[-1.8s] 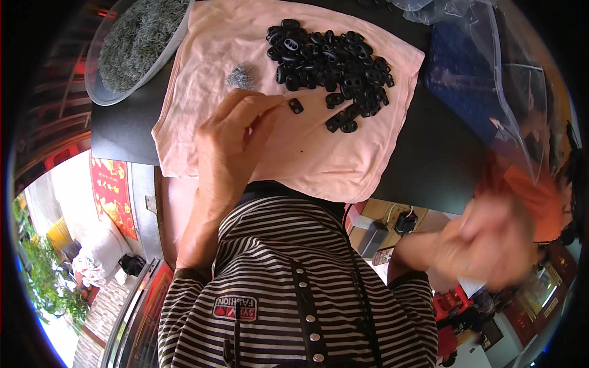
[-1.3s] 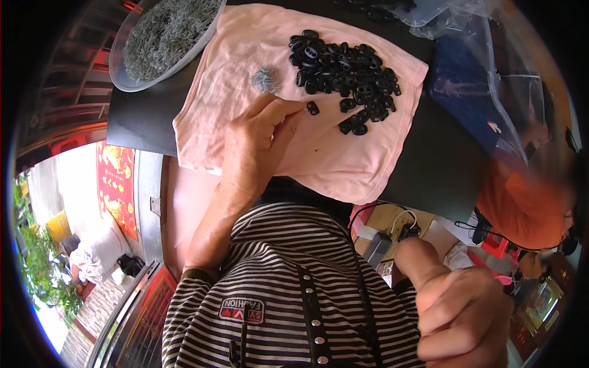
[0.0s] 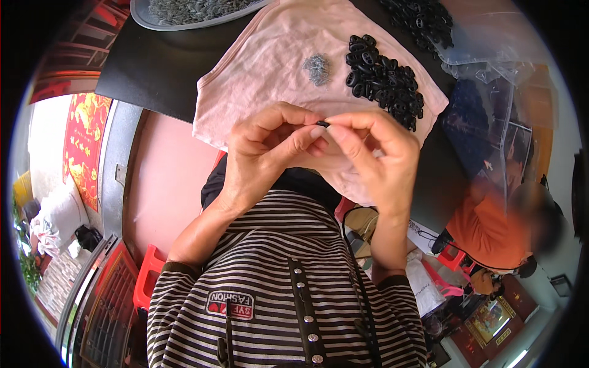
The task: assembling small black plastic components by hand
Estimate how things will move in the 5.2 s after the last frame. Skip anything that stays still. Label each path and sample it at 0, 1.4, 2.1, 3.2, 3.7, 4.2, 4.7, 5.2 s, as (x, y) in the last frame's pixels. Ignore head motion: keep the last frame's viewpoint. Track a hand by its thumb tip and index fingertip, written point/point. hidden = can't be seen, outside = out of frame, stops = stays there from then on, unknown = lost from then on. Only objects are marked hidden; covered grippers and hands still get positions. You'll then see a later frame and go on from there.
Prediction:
small black plastic insert: (322, 123) (315, 112) (316, 119) (323, 118) (322, 118) (321, 119) (318, 115) (315, 120)
left hand: (315, 129)/(320, 119) (312, 119)/(313, 109) (311, 125)/(314, 118) (315, 122)/(320, 116) (314, 122)/(318, 117) (315, 127)/(319, 120) (311, 120)/(316, 115) (314, 126)/(314, 121)
right hand: (337, 127)/(339, 121) (355, 77)/(355, 77) (345, 119)/(335, 116) (346, 124)/(341, 117) (344, 125)/(340, 118) (339, 124)/(334, 117) (343, 124)/(338, 114) (334, 127)/(336, 123)

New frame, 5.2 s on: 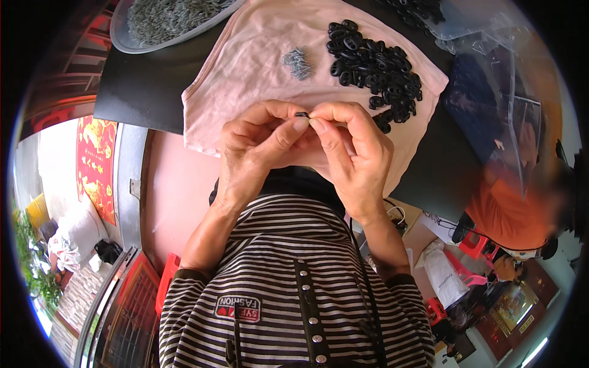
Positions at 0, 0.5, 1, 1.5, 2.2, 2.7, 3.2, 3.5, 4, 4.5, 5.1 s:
small black plastic insert: (301, 115) (310, 121) (316, 122) (308, 110) (314, 115) (313, 115) (306, 116) (324, 115) hidden hidden hidden
tiny metal spring: (309, 118) (322, 127) (329, 127) (323, 112) hidden hidden hidden hidden hidden hidden hidden
black oval plastic housing: hidden hidden (339, 70) (350, 101) (330, 115) (326, 114) (317, 116) (335, 113) (340, 117) (345, 136) hidden
left hand: (299, 121)/(300, 116) (310, 131)/(309, 123) (311, 133)/(313, 124) (304, 117)/(306, 111) (310, 127)/(310, 115) (304, 122)/(311, 114) (299, 125)/(307, 116) (317, 126)/(324, 116) (318, 115)/(330, 113) (328, 145)/(336, 127) (347, 131)/(353, 109)
right hand: (319, 119)/(321, 115) (350, 108)/(351, 94) (340, 80)/(345, 61) (351, 115)/(348, 86) (338, 126)/(332, 101) (335, 126)/(334, 102) (327, 128)/(328, 104) (343, 125)/(345, 101) (336, 131)/(352, 102) (343, 153)/(361, 124) (465, 128)/(480, 121)

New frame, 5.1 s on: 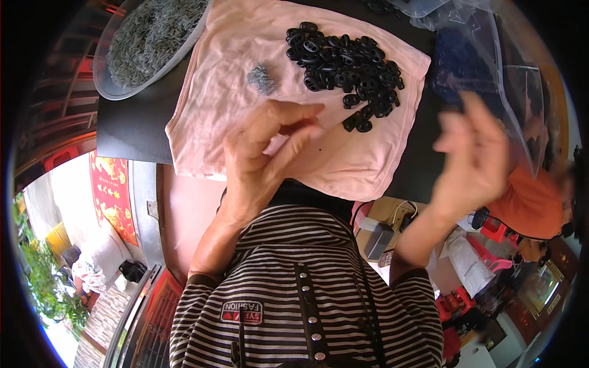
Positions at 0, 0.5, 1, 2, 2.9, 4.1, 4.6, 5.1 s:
left hand: (318, 139)/(320, 116) (332, 105)/(336, 95) (336, 116)/(344, 105) (334, 117)/(341, 101) (318, 126)/(323, 111) (310, 138)/(320, 124) (309, 149)/(318, 138) (309, 150)/(316, 136)
right hand: (450, 112)/(467, 101) (518, 122)/(523, 117) (363, 133)/(370, 119) (357, 133)/(363, 125) (341, 125)/(341, 116) unknown

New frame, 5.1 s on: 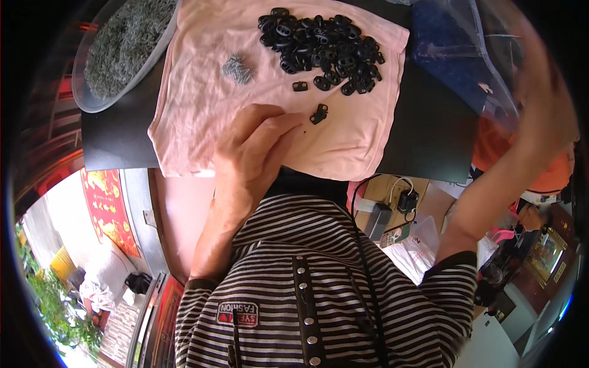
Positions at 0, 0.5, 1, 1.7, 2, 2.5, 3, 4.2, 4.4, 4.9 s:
small black plastic insert: (317, 118) (314, 114) (302, 122) (264, 116) (266, 122) (258, 120) (242, 135) (239, 183) (257, 184) (290, 178)
left hand: (295, 135)/(301, 119) (310, 129)/(310, 112) (295, 134)/(292, 112) (265, 128)/(259, 113) (265, 136)/(262, 123) (256, 125)/(259, 114) (234, 140)/(245, 129) (232, 191)/(248, 177) (246, 189)/(264, 178) (282, 184)/(296, 171)

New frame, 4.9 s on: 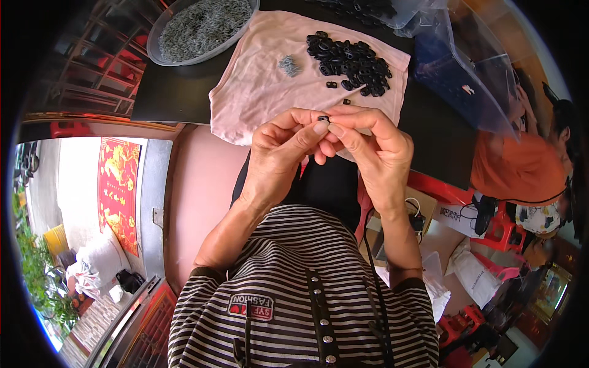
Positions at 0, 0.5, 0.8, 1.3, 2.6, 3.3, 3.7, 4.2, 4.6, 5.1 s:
small black plastic insert: (323, 120) (303, 102) (268, 60) (266, 63) (272, 65) (259, 95) hidden hidden hidden hidden
left hand: (317, 123)/(326, 120) (296, 102)/(306, 100) (259, 64)/(268, 64) (257, 63)/(265, 66) (268, 65)/(272, 67) (260, 93)/(259, 94) (264, 79)/(264, 79) (273, 63)/(284, 66) (274, 63)/(282, 64) (280, 66)/(284, 69)
right hand: (340, 126)/(337, 113) (427, 178)/(419, 173) (349, 233)/(344, 229) (348, 202)/(344, 199) (341, 198)/(338, 195) (360, 259)/(356, 254) (348, 197)/(345, 195) (428, 221)/(422, 220) (364, 88)/(363, 82) (349, 89)/(350, 79)

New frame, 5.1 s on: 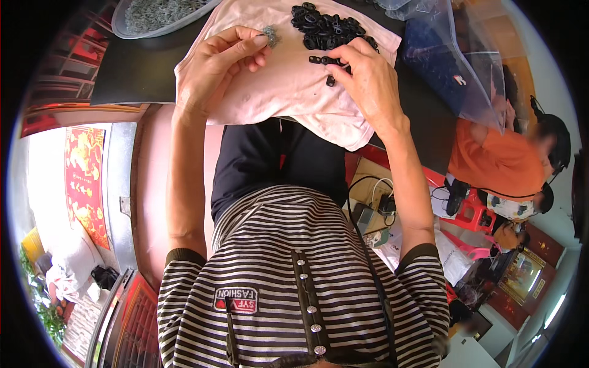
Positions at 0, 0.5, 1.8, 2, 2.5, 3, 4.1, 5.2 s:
black oval plastic housing: (329, 61) (323, 51) (308, 66) (308, 67) (316, 69) (317, 68) (345, 82) hidden
left hand: (258, 36)/(263, 40) (261, 41)/(260, 42) (291, 74)/(297, 70) (292, 76)/(301, 71) (304, 75)/(311, 72) (299, 71)/(305, 78) (327, 98)/(331, 79) (304, 66)/(306, 57)
right hand: (333, 66)/(334, 55) (332, 56)/(333, 50) (321, 69)/(317, 69) (323, 69)/(319, 69) (330, 68)/(327, 72) (313, 85)/(325, 60) (350, 93)/(351, 77) (340, 60)/(342, 58)

